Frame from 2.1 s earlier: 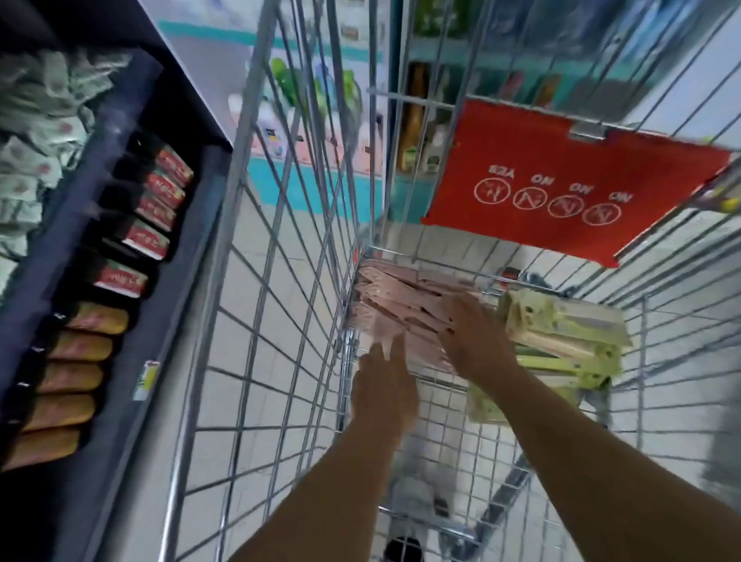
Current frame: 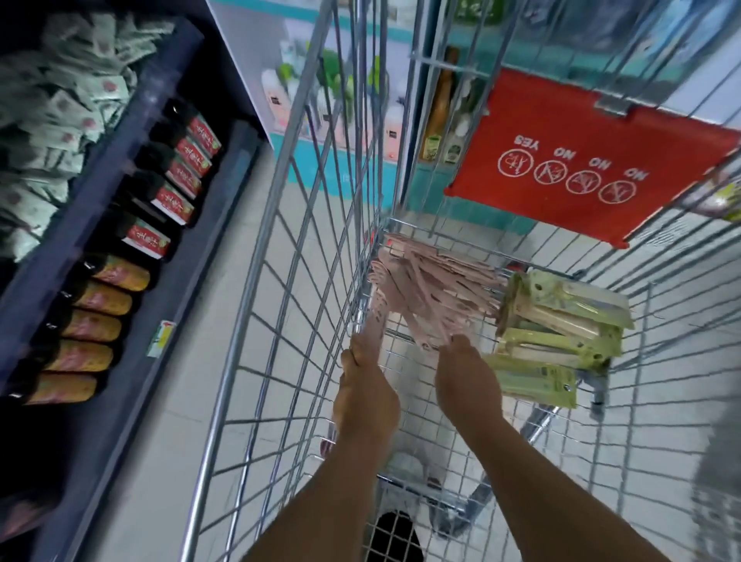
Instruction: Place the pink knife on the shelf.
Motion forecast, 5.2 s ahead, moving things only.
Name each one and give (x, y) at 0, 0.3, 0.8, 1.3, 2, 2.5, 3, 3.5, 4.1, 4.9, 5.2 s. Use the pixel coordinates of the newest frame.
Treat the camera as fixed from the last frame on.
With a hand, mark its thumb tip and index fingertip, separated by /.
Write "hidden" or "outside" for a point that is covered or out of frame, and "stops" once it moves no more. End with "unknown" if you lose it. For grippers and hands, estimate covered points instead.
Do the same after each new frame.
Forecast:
pink sheathed knives bunch: (373, 324) (380, 332) (222, 254) hidden hidden hidden hidden hidden hidden hidden hidden
pink sheathed knives bunch: (427, 311) (455, 328) (584, 234) hidden hidden hidden hidden hidden hidden hidden hidden
left hand: (377, 382)/(347, 332) (371, 409)/(356, 336) unknown
right hand: (449, 349)/(448, 348) (471, 385)/(465, 388) unknown

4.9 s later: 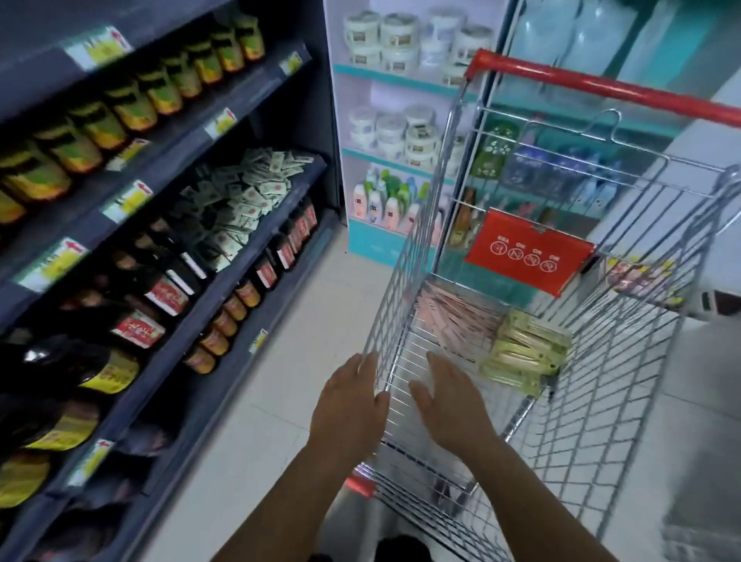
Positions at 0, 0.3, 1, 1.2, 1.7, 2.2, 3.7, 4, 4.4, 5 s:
pink sheathed knives bunch: hidden hidden hidden hidden (432, 311) (421, 316) (248, 160) outside outside outside
pink sheathed knives bunch: hidden hidden hidden hidden hidden (442, 319) (301, 171) outside outside outside
left hand: (387, 381)/(373, 341) (441, 368)/(431, 331) (446, 337)/(442, 310) (444, 340)/(445, 316) (460, 345)/(449, 321) (423, 348)/(411, 326) (244, 224)/(227, 176) outside outside outside
right hand: (411, 376)/(428, 346) (470, 362)/(485, 339) (473, 338)/(482, 323) (467, 340)/(469, 325) (462, 339)/(455, 320) (446, 331)/(454, 318) (310, 222)/(313, 180) (41, 186)/(19, 124) outside outside

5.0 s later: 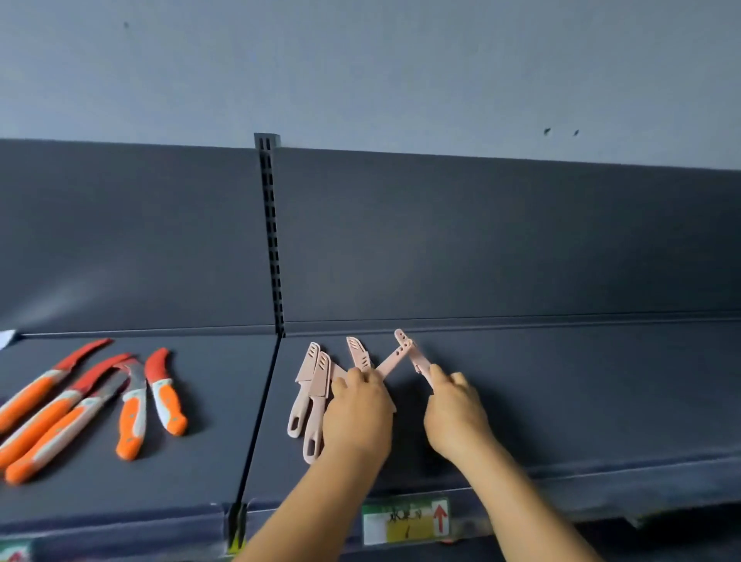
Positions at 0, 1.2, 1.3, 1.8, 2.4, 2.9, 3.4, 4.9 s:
pink sheathed knives bunch: (388, 365) (373, 385) stops
pink sheathed knives bunch: (418, 360) (414, 377) stops
left hand: (367, 400)/(364, 367) (422, 433)/(409, 378) (442, 481)/(434, 421) outside unknown
right hand: (438, 400)/(433, 361) (451, 433)/(466, 389) (476, 490)/(495, 433) outside unknown

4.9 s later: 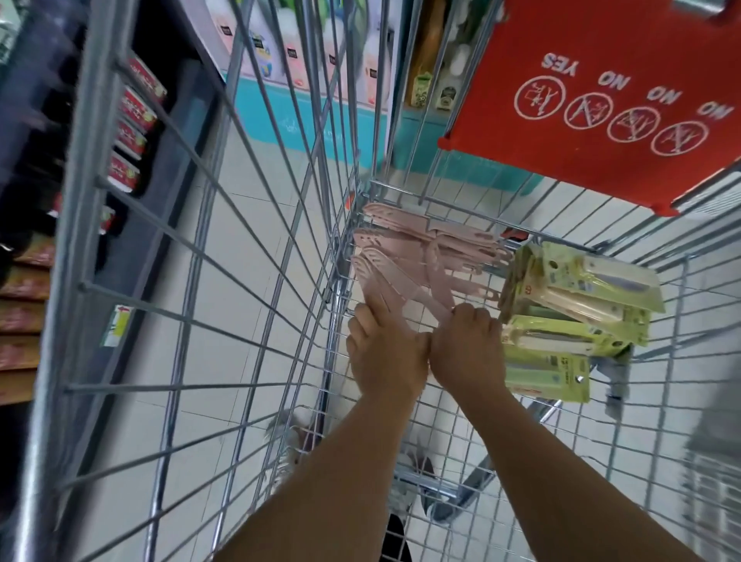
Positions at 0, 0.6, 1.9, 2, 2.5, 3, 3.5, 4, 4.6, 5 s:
left hand: (426, 326)/(365, 285) (381, 349)/(353, 291) unknown

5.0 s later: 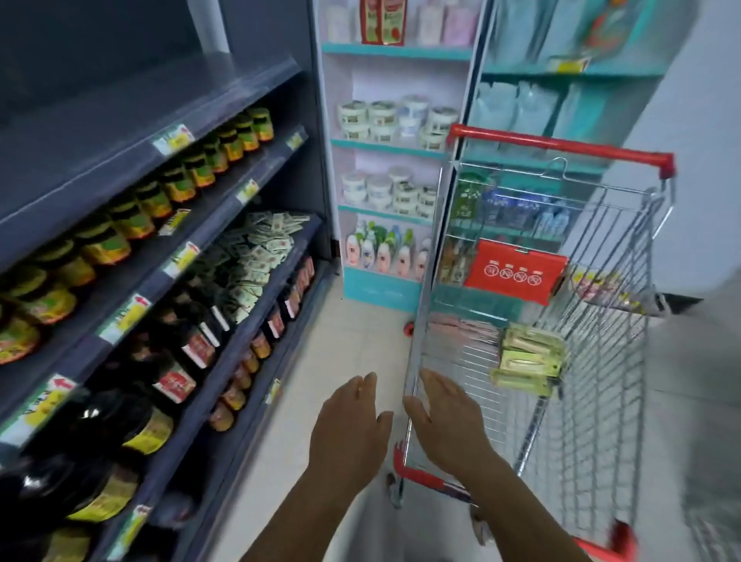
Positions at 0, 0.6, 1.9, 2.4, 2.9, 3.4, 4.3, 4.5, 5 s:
pink sheathed knives bunch: hidden hidden hidden hidden (444, 329) (444, 329) (443, 330) (445, 329) (467, 265)
pink sheathed knives bunch: hidden hidden hidden hidden hidden (466, 330) (463, 333) (470, 331) (492, 264)
left hand: (387, 401)/(370, 360) (489, 351)/(474, 325) (455, 343)/(453, 321) (456, 346)/(446, 334) (455, 345)/(446, 345) (447, 344)/(442, 342) (444, 349)/(437, 350) (445, 354)/(440, 348) (460, 294)/(455, 284)
right hand: (408, 391)/(419, 363) (508, 351)/(518, 338) (472, 338)/(474, 321) (468, 336)/(470, 325) (460, 352)/(453, 349) (469, 339)/(472, 333) (477, 342)/(473, 340) (483, 347)/(481, 346) (488, 293)/(492, 297)

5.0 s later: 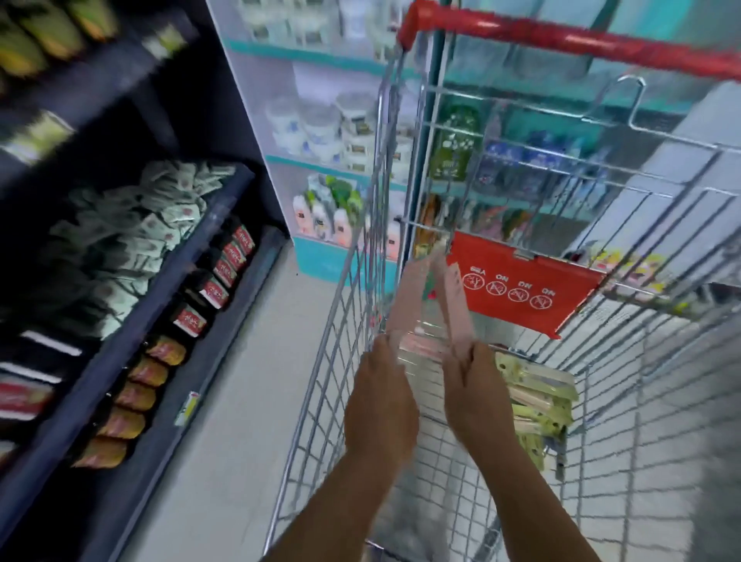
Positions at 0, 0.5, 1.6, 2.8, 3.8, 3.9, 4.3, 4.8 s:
left hand: (390, 355)/(387, 329) outside unknown
right hand: (447, 350)/(453, 356) outside unknown

